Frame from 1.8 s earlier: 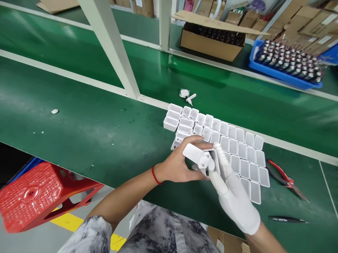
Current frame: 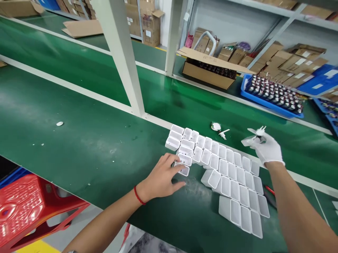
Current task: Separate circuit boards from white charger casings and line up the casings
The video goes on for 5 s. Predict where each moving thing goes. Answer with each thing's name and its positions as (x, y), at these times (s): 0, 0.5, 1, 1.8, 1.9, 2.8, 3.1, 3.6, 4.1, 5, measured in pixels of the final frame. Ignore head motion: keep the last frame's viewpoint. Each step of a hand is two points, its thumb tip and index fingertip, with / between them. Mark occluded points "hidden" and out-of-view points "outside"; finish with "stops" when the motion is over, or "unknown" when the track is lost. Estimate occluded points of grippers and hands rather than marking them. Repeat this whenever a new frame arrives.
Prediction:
white charger with plug cap: (252, 139) (260, 138) (260, 138) (260, 138) (260, 138) (260, 138) (260, 138) (260, 138) hidden hidden
white charger casing: (183, 169) (181, 167) (173, 169) (193, 210) (194, 212) (207, 225) (209, 228) (214, 220) (210, 209) (202, 191)
green circuit board with plug: (216, 126) (223, 129) (225, 142) (234, 203) (231, 211) (237, 217) (228, 219) (222, 210) (218, 203) (205, 187)
left hand: (184, 180)/(186, 168) (178, 174)/(179, 174) (179, 176)/(179, 176) (201, 194)/(202, 178) (202, 196)/(201, 182) (201, 208)/(202, 180) (206, 238)/(208, 179) (204, 213)/(216, 184) (204, 209)/(218, 180) (207, 205)/(210, 172)
right hand: (247, 137)/(248, 135) (223, 129)/(233, 133) unknown

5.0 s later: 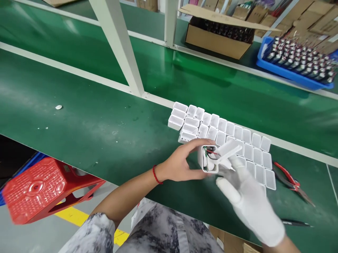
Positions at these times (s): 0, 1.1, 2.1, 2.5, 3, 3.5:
white charger casing: (209, 159) (209, 159) (207, 157) (202, 162) (213, 169) (212, 162)
green circuit board with plug: (211, 160) (211, 159) (209, 157) (212, 162) (217, 169) (218, 163)
left hand: (212, 177)/(217, 145) (212, 177)/(217, 143) (214, 174)/(212, 141) (214, 187)/(210, 150) (217, 195)/(206, 128) (222, 189)/(206, 129)

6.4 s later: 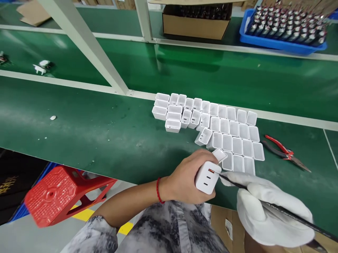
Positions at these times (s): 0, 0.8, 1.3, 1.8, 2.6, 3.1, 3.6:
white charger casing: (208, 178) (205, 180) (196, 166) (188, 150) (189, 171) (182, 185) (181, 183)
green circuit board with plug: hidden hidden hidden (197, 149) (192, 175) (187, 189) (188, 187)
black tweezers: (275, 207) (261, 204) (266, 182) (269, 169) stops
left hand: (214, 187)/(220, 168) (211, 187)/(217, 168) (216, 184)/(206, 153) (185, 132)/(193, 141) (200, 206)/(207, 150) (170, 246)/(189, 178) (175, 240)/(187, 180)
right hand: (235, 184)/(245, 193) (230, 181)/(234, 184) unknown

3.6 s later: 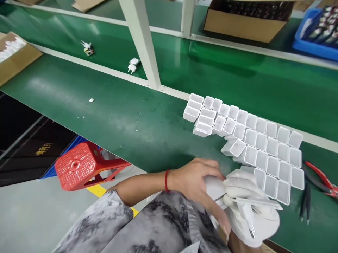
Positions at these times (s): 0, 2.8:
green circuit board with plug: (224, 198) (209, 191)
red-handled pliers: (326, 186) (252, 182)
left hand: (214, 248)/(219, 190) (222, 228)/(219, 185)

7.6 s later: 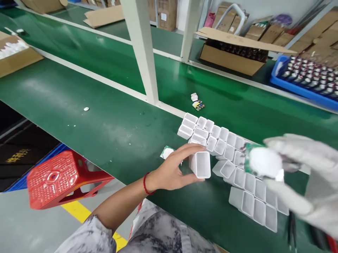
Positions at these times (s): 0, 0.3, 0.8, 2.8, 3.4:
white charger casing: (200, 164) (210, 180) (217, 186) (232, 201) (237, 189)
green circuit board with plug: (264, 162) (232, 191) (234, 197) hidden (237, 191)
left hand: (206, 183)/(208, 152) (219, 197)/(225, 167) (224, 204)/(232, 175) (252, 222)/(248, 189) (234, 208)/(233, 193)
right hand: (254, 177)/(261, 149) (243, 190)/(250, 192) (244, 197)/(247, 198) unknown

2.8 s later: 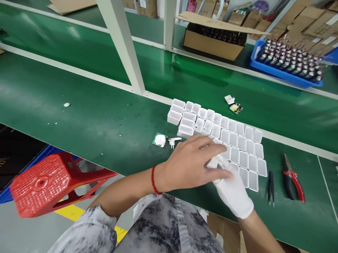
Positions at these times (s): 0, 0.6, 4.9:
white charger casing: (215, 165) (220, 156) (305, 126)
green circuit board with plug: (236, 108) (236, 108) (223, 166)
left hand: (232, 177)/(228, 152) (219, 172)/(216, 158) (222, 178)/(222, 151)

